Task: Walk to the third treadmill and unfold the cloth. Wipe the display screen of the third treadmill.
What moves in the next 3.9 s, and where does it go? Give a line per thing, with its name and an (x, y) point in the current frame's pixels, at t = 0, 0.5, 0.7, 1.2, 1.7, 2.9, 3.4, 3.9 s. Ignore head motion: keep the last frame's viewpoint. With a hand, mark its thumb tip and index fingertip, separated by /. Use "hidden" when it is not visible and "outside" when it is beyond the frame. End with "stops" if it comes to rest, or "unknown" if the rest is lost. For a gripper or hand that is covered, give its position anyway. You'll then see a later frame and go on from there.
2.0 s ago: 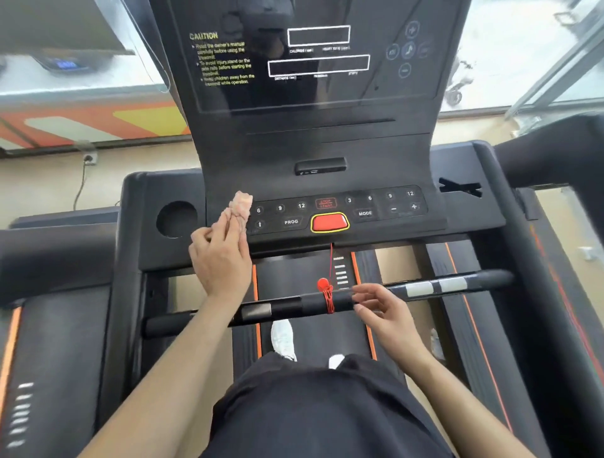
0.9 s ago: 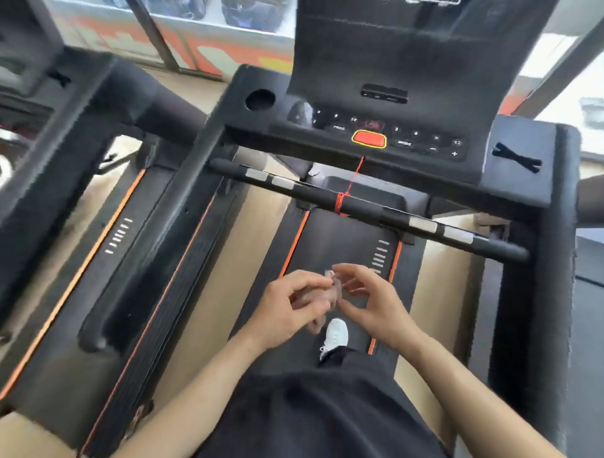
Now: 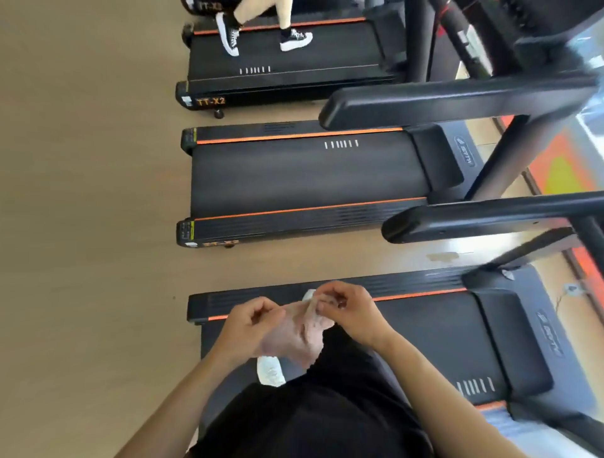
pink cloth: (295, 331) (253, 189) (257, 133) (268, 68) (334, 12) outside outside outside
left hand: (281, 314)/(282, 321) (251, 168)/(258, 166) (258, 115)/(263, 113) (251, 70)/(253, 68) (321, 1)/outside outside outside outside
right hand: (319, 307)/(315, 300) (267, 187)/(266, 168) (262, 131)/(270, 132) (287, 65)/(289, 60) (355, 25)/(357, 21) outside outside outside

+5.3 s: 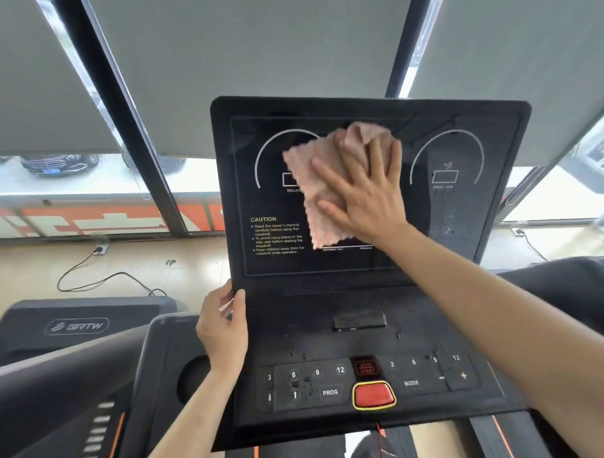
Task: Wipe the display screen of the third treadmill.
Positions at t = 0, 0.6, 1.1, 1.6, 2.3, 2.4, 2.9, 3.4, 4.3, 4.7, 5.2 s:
pink cloth: (335, 179) (360, 247) (395, 171) (406, 239) (473, 138) (474, 151) (450, 268) (450, 308) (457, 299) (425, 300) (430, 308)
left hand: (239, 294)/(232, 285) (304, 310)/(303, 293) (326, 317)/(321, 292) (326, 315)/(321, 292) (328, 316)/(320, 292) (328, 317)/(320, 293) (327, 318)/(319, 292) (326, 322)/(319, 291) (445, 318)/(475, 298) (400, 307)/(425, 293) (424, 311)/(461, 300)
right hand: (318, 198)/(319, 156) (343, 268)/(348, 228) (376, 182)/(392, 142) (390, 249)/(414, 215) (454, 130)/(493, 93) (456, 147)/(503, 114) (442, 263)/(472, 240) (451, 308)/(455, 289) (468, 325)/(475, 295) (438, 327)/(453, 298) (435, 320)/(435, 305)

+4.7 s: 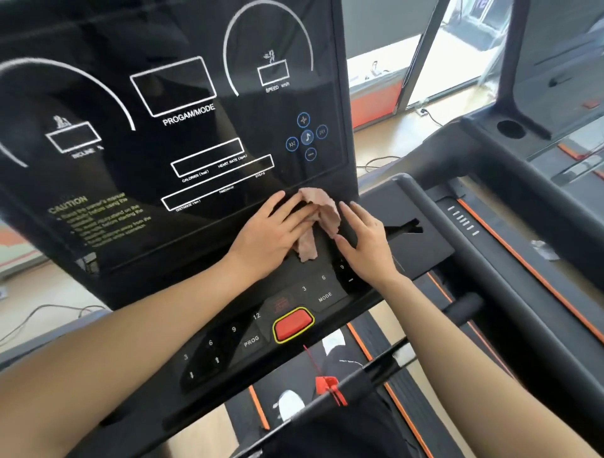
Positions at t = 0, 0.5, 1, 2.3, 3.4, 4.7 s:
pink cloth: (315, 217) (323, 222) (321, 210) (203, 277) (216, 284) (364, 231)
left hand: (294, 234)/(313, 210) (316, 229)/(343, 204) (313, 206)/(318, 201) (191, 270)/(173, 276) (232, 307)/(225, 285) (361, 238)/(352, 234)
right hand: (337, 236)/(343, 204) (332, 231)/(331, 216) (341, 243)/(342, 215) (309, 254)/(311, 210) (341, 263)/(340, 235) (380, 283)/(390, 263)

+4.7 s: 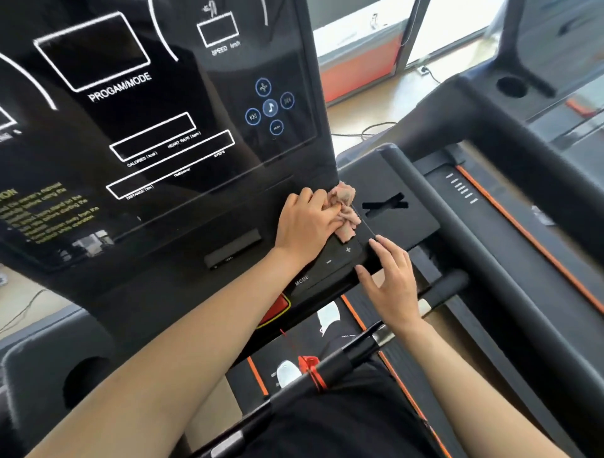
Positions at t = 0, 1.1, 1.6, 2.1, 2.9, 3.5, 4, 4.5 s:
pink cloth: (343, 210) (350, 220) (289, 265) (244, 292) (133, 384) (177, 351) (303, 282) (496, 408)
left hand: (340, 217)/(331, 213) (294, 297)/(261, 259) (269, 320)/(244, 273) (191, 380)/(124, 363) (139, 415)/(113, 395) (206, 369)/(165, 341) (316, 312)/(303, 277) (519, 440)/(505, 404)
right hand: (359, 265)/(371, 242) (344, 250)/(349, 216) (286, 307)/(287, 263) (252, 327)/(243, 292) (162, 405)/(125, 360) (322, 314)/(332, 276) (373, 340)/(365, 310) (488, 424)/(505, 390)

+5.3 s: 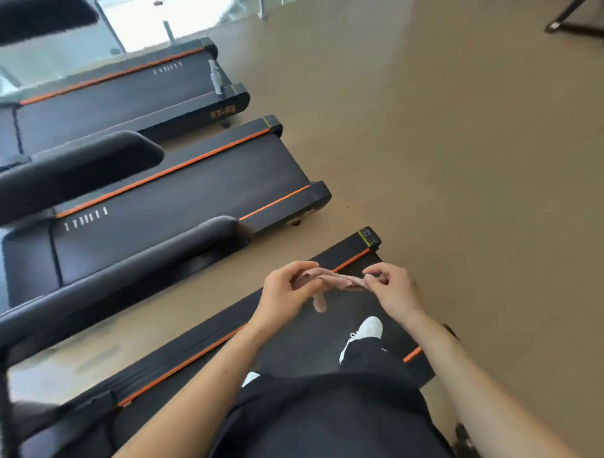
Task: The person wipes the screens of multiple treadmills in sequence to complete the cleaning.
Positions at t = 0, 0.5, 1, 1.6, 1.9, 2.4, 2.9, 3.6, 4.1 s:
pink cloth: (326, 281) (484, 218) (532, 192) (491, 133) (457, 115) (373, 78) (317, 42) (256, 14) (221, 21)
left hand: (319, 282)/(319, 272) (493, 211)/(489, 219) (521, 185)/(521, 185) (473, 134)/(474, 134) (445, 111)/(446, 112) (359, 81)/(359, 84) (305, 47)/(306, 47) (252, 21)/(251, 19) (216, 30)/(215, 27)
right hand: (368, 278)/(362, 277) (497, 233)/(501, 224) (545, 194)/(544, 194) (508, 138)/(508, 139) (474, 115)/(476, 115) (388, 77)/(386, 74) (328, 40)/(325, 38) (263, 10)/(259, 8) (215, 13)/(214, 13)

